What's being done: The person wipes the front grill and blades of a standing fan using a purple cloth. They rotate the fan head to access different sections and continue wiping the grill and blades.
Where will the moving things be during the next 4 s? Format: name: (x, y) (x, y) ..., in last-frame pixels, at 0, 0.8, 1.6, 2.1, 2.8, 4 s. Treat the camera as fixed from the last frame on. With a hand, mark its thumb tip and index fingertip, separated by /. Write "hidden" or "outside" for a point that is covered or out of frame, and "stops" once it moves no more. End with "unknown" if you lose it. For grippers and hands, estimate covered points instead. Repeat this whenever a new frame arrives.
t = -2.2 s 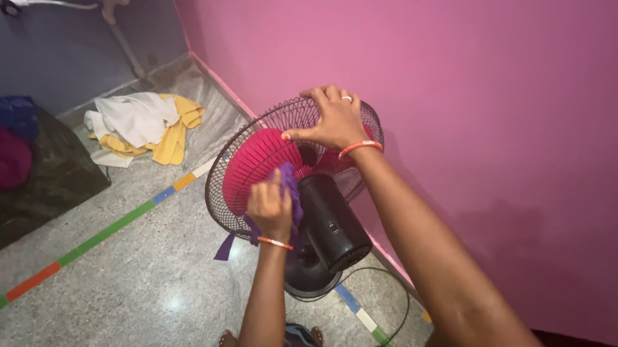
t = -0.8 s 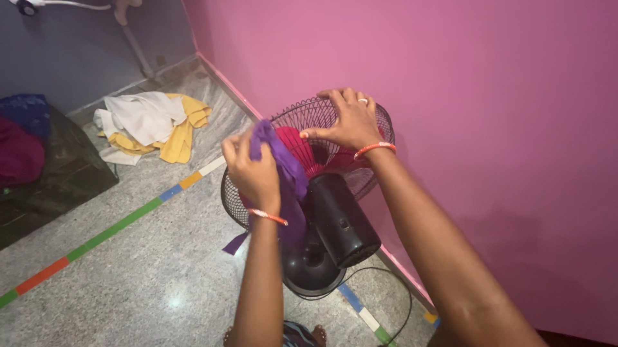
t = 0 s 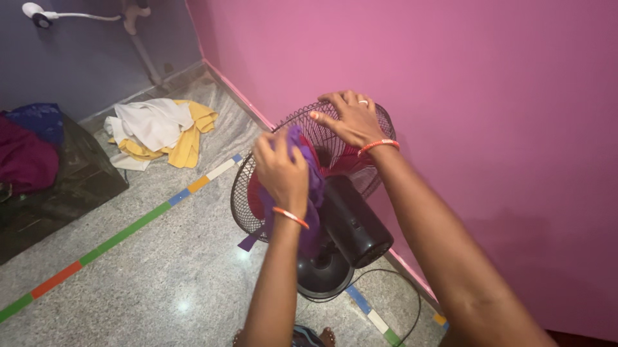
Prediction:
black fan with pink blades: (328, 177) (333, 175) (325, 166) (327, 154) (327, 151) (332, 148)
purple cloth: (309, 173) (318, 175) (282, 180) (299, 168) (271, 148) (285, 142)
left hand: (291, 148)/(284, 131) (314, 163)/(310, 143) (258, 156)/(248, 143) (290, 160)/(287, 144) (275, 152)/(262, 135) (289, 146)/(283, 128)
right hand: (310, 115)/(322, 99) (312, 117)/(323, 101) (331, 93)/(352, 91) (334, 83)/(362, 87) (344, 78)/(362, 83) (348, 77)/(366, 83)

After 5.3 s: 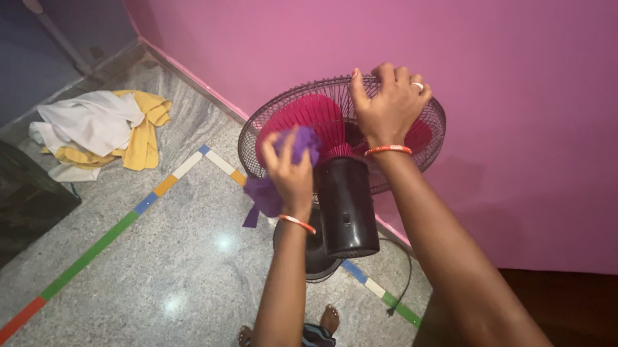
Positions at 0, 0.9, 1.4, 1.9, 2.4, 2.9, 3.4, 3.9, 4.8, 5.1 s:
purple cloth: (297, 149) (298, 136) (271, 142) (271, 175) (271, 178) (284, 169) (289, 158) (289, 157) (307, 128) (314, 137)
left hand: (306, 148)/(294, 127) (307, 133)/(300, 113) (295, 117)/(292, 93) (315, 118)/(313, 93) (305, 146)/(302, 121) (316, 144)/(318, 121) (324, 120)/(328, 92) (320, 119)/(325, 94) (321, 118)/(321, 100) (321, 141)/(324, 124)
right hand: (355, 70)/(377, 74) (354, 72)/(375, 76) (353, 74)/(374, 77) (351, 76)/(369, 78) (353, 73)/(372, 77) (362, 72)/(371, 75) (358, 75)/(372, 79) (369, 76)/(372, 80) stops

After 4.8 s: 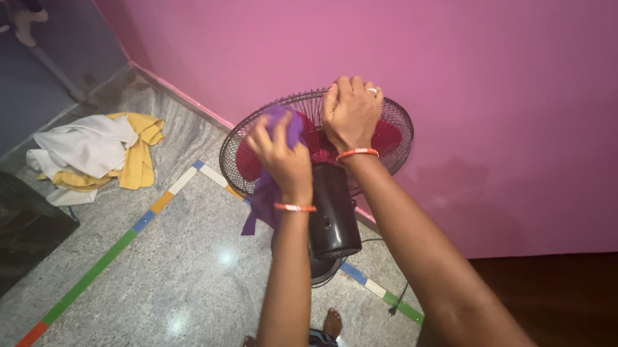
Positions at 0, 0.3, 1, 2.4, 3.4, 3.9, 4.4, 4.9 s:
purple cloth: (278, 140) (286, 148) (248, 152) (241, 151) (222, 156) (222, 161) (252, 210) (226, 170)
left hand: (292, 130)/(289, 113) (293, 151)/(294, 135) (251, 148)/(243, 135) (240, 142)/(236, 134) (221, 150)/(216, 143) (215, 151)/(214, 147) (277, 175)/(272, 167) (225, 167)/(218, 161)

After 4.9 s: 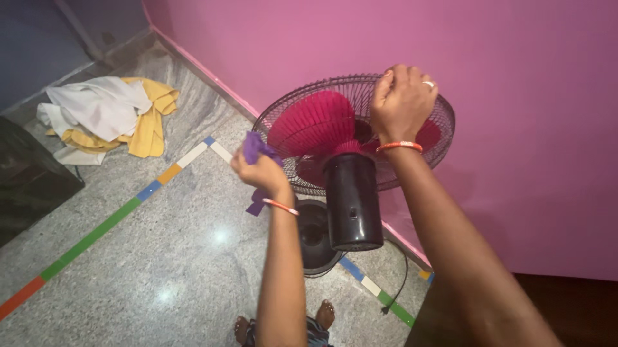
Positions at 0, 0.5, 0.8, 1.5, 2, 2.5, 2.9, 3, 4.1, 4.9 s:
purple cloth: (256, 152) (251, 153) (292, 179) (283, 187) (298, 183) (307, 172) (315, 168) (319, 166) (310, 188) (297, 203)
left hand: (255, 149)/(249, 142) (248, 149)/(243, 138) (293, 167)/(287, 161) (296, 178)/(284, 165) (316, 166)/(305, 157) (315, 157)/(304, 155) (323, 167)/(313, 156) (323, 165)/(311, 154) (347, 161)/(351, 148) (336, 174)/(336, 155)

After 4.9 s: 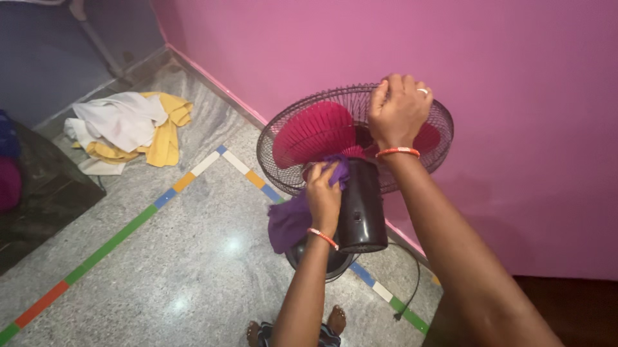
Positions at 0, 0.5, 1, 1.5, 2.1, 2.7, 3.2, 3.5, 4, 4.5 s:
black fan with pink blades: (355, 161) (354, 161) (353, 158) (353, 159) (355, 159) (358, 167) (367, 167) (368, 164) stops
purple cloth: (299, 208) (295, 213) (296, 188) (271, 179) (320, 188) (338, 222) (539, 270) (461, 234) (407, 137) (414, 127)
left hand: (337, 179)/(336, 161) (328, 192)/(320, 176) (302, 178)/(294, 173) (266, 171)/(261, 167) (320, 187)/(315, 171) (335, 220)/(335, 205) (388, 205)/(355, 172) (387, 197)/(337, 173) (386, 198)/(343, 167) (370, 189)/(345, 170)
right hand: (382, 81)/(386, 84) (383, 82)/(387, 85) (383, 80)/(388, 82) (383, 79)/(387, 81) (383, 81)/(386, 78) (343, 232)/(335, 215) outside (511, 203)/(532, 184) (391, 149)/(397, 130) (397, 138)/(402, 121)

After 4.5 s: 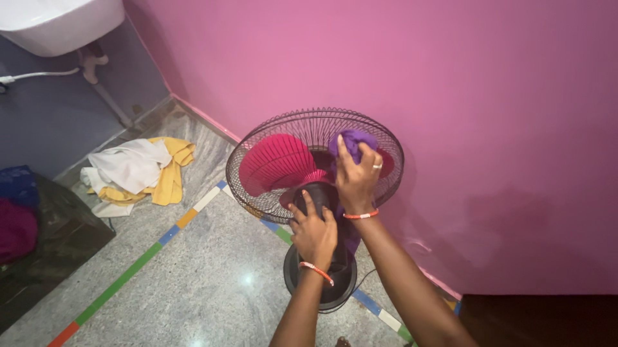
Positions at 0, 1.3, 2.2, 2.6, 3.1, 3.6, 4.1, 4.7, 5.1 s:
purple cloth: (353, 148) (338, 167) (373, 144) (355, 188) (342, 202) (395, 163) (378, 177) (361, 190) (349, 198)
right hand: (342, 160)/(341, 144) (331, 185)/(316, 172) (363, 150)/(368, 129) (345, 198)/(336, 184) (347, 207)/(336, 197) (380, 158)/(388, 140) (358, 183)/(369, 166) (347, 198)/(346, 180) (344, 199)/(334, 187)

